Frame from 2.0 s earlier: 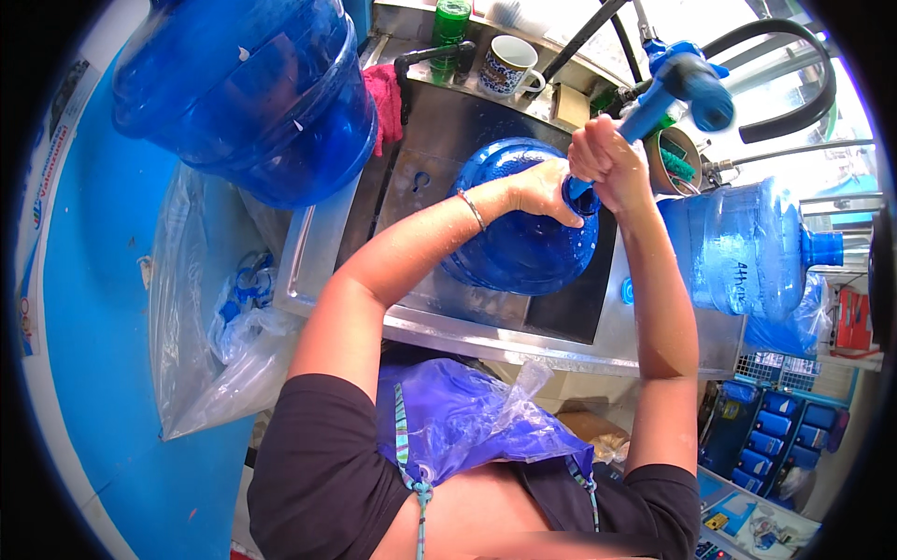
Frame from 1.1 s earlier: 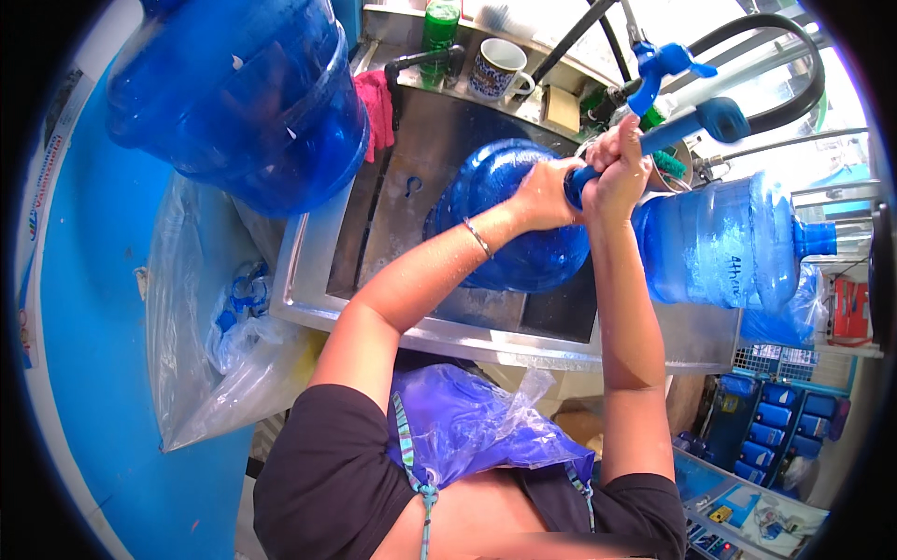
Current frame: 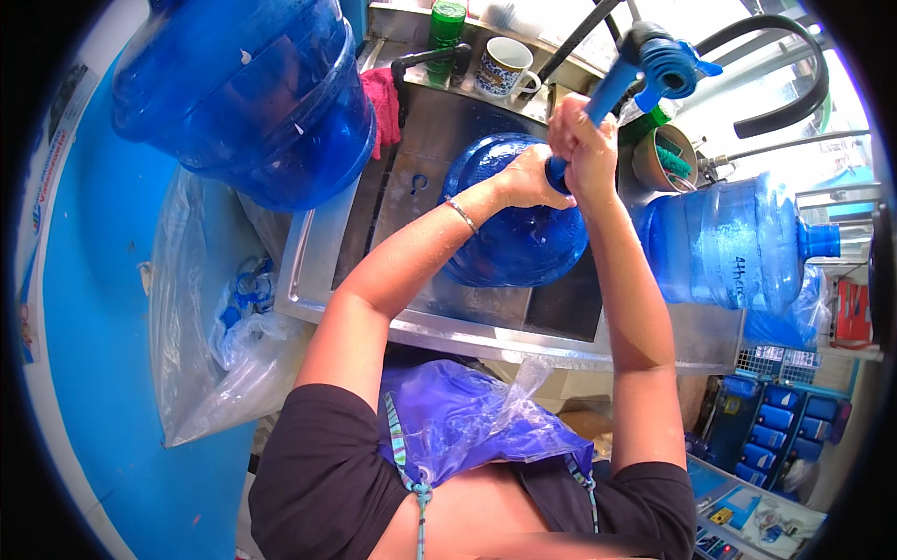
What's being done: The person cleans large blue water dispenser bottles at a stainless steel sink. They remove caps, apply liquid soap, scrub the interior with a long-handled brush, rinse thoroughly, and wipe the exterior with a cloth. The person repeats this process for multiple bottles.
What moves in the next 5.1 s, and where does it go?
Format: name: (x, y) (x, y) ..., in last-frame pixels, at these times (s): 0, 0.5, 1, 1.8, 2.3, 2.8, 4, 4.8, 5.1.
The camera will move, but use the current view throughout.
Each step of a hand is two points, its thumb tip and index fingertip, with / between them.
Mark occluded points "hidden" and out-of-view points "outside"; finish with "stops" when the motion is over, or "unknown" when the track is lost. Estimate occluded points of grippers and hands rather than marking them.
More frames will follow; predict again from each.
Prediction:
long blue-handled brush with orange head: (600, 106) (627, 120) (642, 137) (620, 125) (623, 129) (645, 151) (627, 135) (625, 131) (618, 130)
left hand: (569, 205)/(566, 172) (590, 197)/(566, 156) (578, 227)/(587, 175) (592, 200)/(557, 151) (590, 218)/(587, 179) (599, 244)/(589, 179) (572, 223)/(578, 175) (579, 205)/(573, 166) (580, 204)/(557, 162)
right hand: (564, 102)/(572, 136) (594, 98)/(592, 136) (621, 119)/(607, 135) (596, 101)/(590, 132) (589, 110)/(587, 136) (610, 132)/(607, 166) (589, 110)/(588, 143) (590, 99)/(587, 134) (592, 117)/(584, 140)

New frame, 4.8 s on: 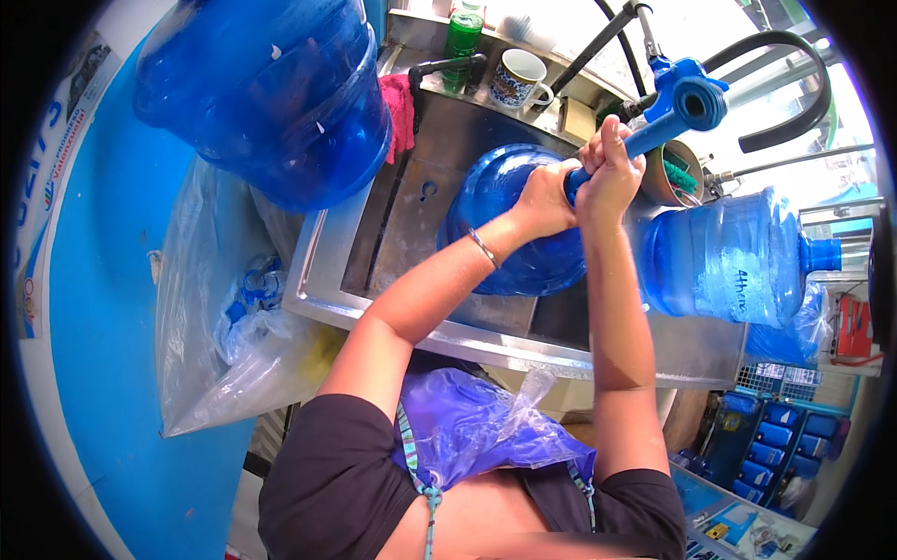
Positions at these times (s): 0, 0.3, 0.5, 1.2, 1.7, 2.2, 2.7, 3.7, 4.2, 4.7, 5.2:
long blue-handled brush with orange head: (635, 144) (628, 143) (649, 178) (683, 159) (675, 166) (675, 166) (684, 172) (680, 171) (696, 164) (692, 144) (691, 153)
left hand: (587, 216)/(583, 178) (589, 215)/(568, 173) (601, 221)/(580, 162) (605, 242)/(626, 192) (595, 237)/(604, 207) (600, 208)/(590, 167) (600, 219)/(573, 166) (599, 214)/(592, 194) (600, 225)/(570, 162) (609, 222)/(591, 174) (589, 244)/(601, 215)
right hand: (602, 113)/(599, 147) (604, 130)/(596, 153) (670, 142)/(655, 157) (673, 154)/(647, 184) (675, 171)/(637, 194) (668, 147)/(639, 176) (670, 154)/(640, 175) (644, 139)/(631, 182) (692, 148)/(661, 175) (686, 139)/(650, 169) (681, 158)/(643, 185)

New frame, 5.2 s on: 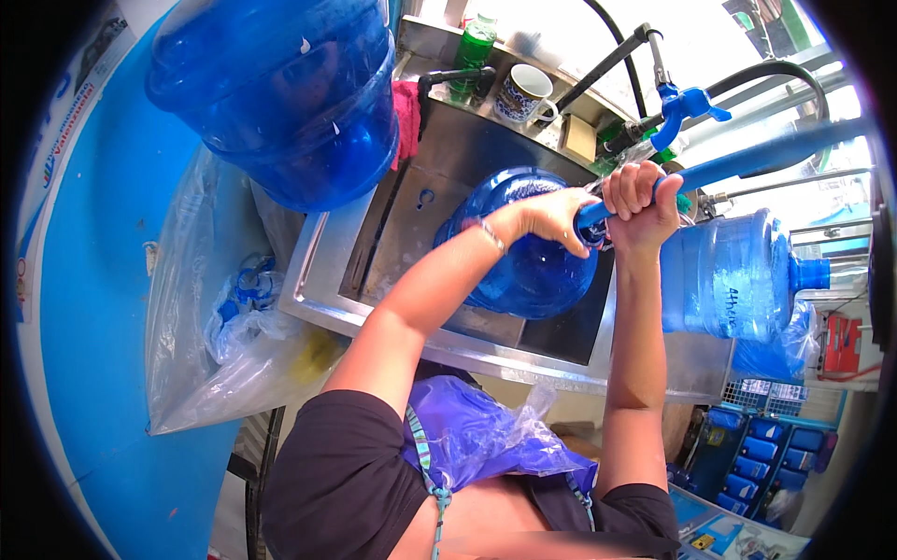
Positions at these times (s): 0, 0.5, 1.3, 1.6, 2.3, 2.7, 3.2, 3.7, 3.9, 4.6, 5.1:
long blue-handled brush with orange head: (694, 176) (697, 199) (689, 189) (690, 172) (673, 315) (696, 304) (692, 309) (698, 287) (698, 289) (746, 193) (420, 138)
left hand: (589, 258)/(601, 231) (603, 222)/(603, 195) (594, 241)/(608, 208) (599, 257)/(580, 201) (600, 244)/(605, 212) (590, 236)/(594, 202) (594, 249)/(601, 218) (591, 211)/(582, 174) (591, 216)/(588, 183) (591, 216)/(591, 182) (596, 229)/(582, 185)
right hand: (685, 180)/(646, 204) (692, 185)/(653, 204) (680, 188)/(639, 207) (692, 174)/(650, 191) (731, 404)/(703, 374) (672, 251)/(641, 263) (687, 261)/(663, 273) (705, 257)/(679, 268) (703, 243)/(678, 255) (677, 109)/(659, 142) (457, 83)/(463, 78)

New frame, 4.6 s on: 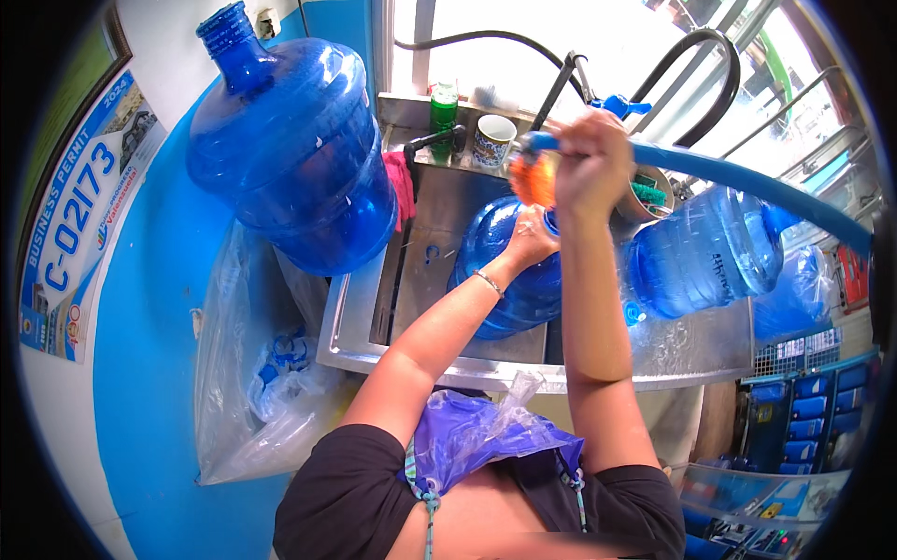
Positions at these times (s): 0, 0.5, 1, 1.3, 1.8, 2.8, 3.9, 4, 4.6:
dark blue water bottle: (510, 267) (527, 263) (512, 259) (524, 253) (555, 258) stops
long blue-handled brush with orange head: (694, 165) (414, 200) (444, 248) stops
light blue water bottle marked Athena: (708, 253) (708, 253) (708, 253) (681, 233) (673, 223) (695, 234) (767, 285) stops
blue bottle cap: hidden hidden hidden hidden (702, 278) (702, 278) (694, 258) (693, 258) (606, 257)
left hand: (569, 232)/(561, 203) (574, 241)/(554, 207) (535, 218)/(505, 184) (565, 233)/(559, 219) (664, 230)/(653, 211) (642, 218)/(644, 206) (723, 271)/(722, 264) (711, 274)/(710, 267) (624, 268)/(616, 252)
right hand: (592, 121)/(585, 153) (428, 150)/(433, 144) (635, 246)/(622, 243) (685, 301)/(690, 308) (686, 227)/(688, 231) (787, 225)/(772, 182) (826, 261)/(821, 250) (825, 258)/(820, 248) (719, 235)/(726, 212)

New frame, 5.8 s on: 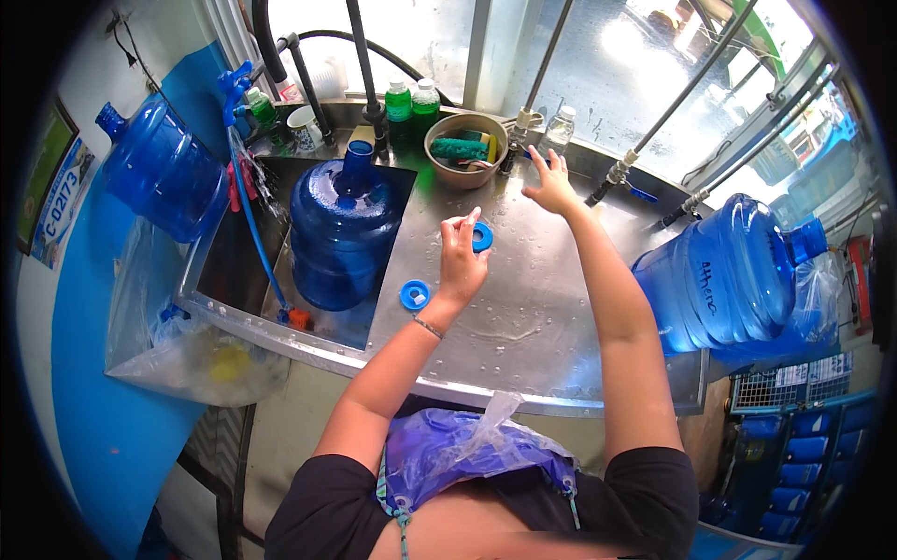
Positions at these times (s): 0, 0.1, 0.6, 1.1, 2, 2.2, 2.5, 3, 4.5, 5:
dark blue water bottle: (343, 232) (343, 232) (343, 232) (343, 232) (343, 232) (343, 232) (343, 232) (327, 233) (364, 213) (375, 220)
blue bottle cap: (479, 237) (486, 240) (601, 253) (826, 240) (821, 253) (819, 247) (819, 243) stops
left hand: (489, 253)/(477, 211) (488, 244)/(477, 213) (607, 263)/(601, 218) (819, 237)/(834, 196) (821, 224)/(814, 223) (816, 219)/(813, 219) (813, 221)/(807, 214) (402, 175)/(378, 150) (289, 226)/(316, 229) (321, 233)/(334, 238)
right hand: (524, 193)/(532, 147) (530, 202)/(538, 159) (627, 256)/(631, 234) (833, 209)/(812, 191) (824, 222)/(821, 207) (819, 214)/(815, 202) (817, 212)/(811, 199) (755, 255)/(773, 236) (441, 178)/(461, 161) (384, 191)/(425, 177)

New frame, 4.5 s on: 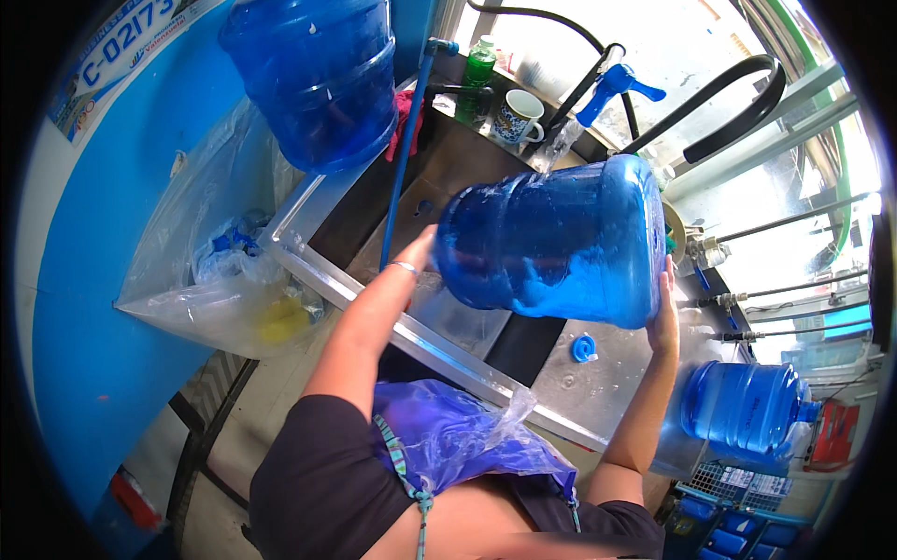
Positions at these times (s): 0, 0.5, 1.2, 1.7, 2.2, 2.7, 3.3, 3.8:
dark blue water bottle: (549, 244) (529, 238) (457, 212) (455, 207) (463, 212) (514, 228) (505, 239) (493, 214)
left hand: (461, 215)/(481, 228) (456, 220)/(465, 229) (436, 199)/(436, 166) (438, 199)/(439, 166) (439, 190)/(440, 160) (525, 183)/(521, 158) (495, 202)/(500, 171) (484, 186)/(466, 155)
right hand: (665, 277)/(667, 258) (600, 247)/(622, 244) unknown

